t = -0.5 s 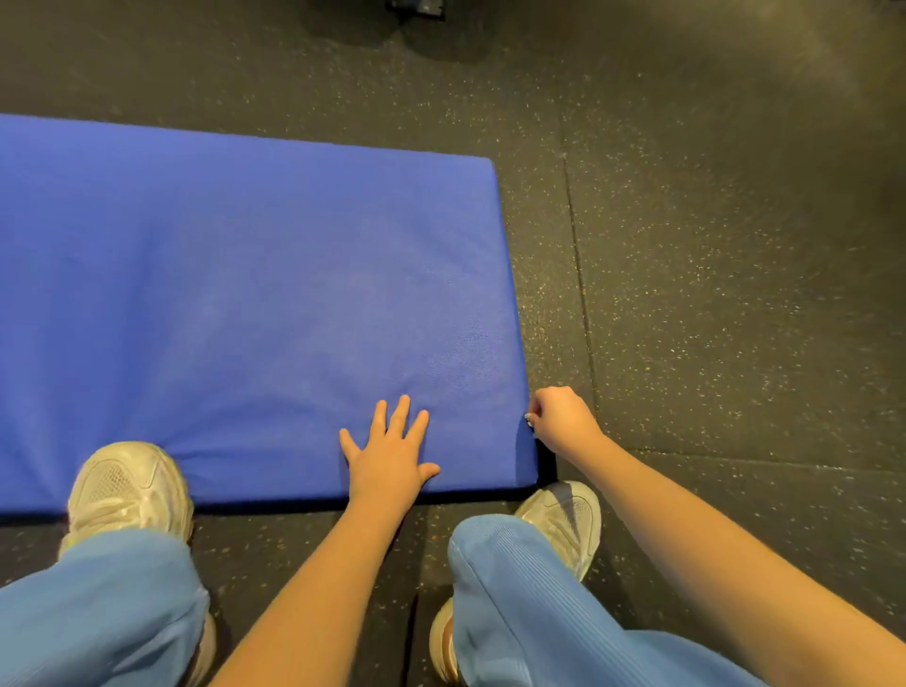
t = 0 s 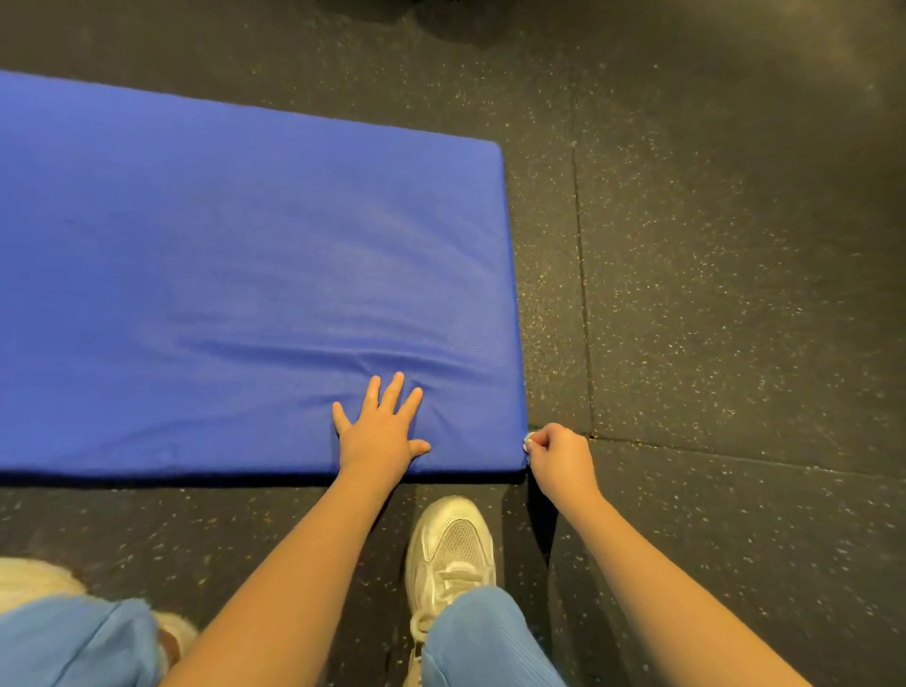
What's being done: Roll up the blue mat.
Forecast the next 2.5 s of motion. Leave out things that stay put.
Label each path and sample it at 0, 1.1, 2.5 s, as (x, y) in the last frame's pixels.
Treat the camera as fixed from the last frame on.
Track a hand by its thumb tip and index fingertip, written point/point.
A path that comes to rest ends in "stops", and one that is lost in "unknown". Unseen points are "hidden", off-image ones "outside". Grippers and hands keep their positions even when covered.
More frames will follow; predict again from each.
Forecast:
crumpled white wipe: (528, 443) (392, 452) hidden
left hand: (429, 438)/(417, 381) (251, 462)/(250, 419) unknown
right hand: (535, 443)/(535, 457) (400, 443)/(402, 461) unknown

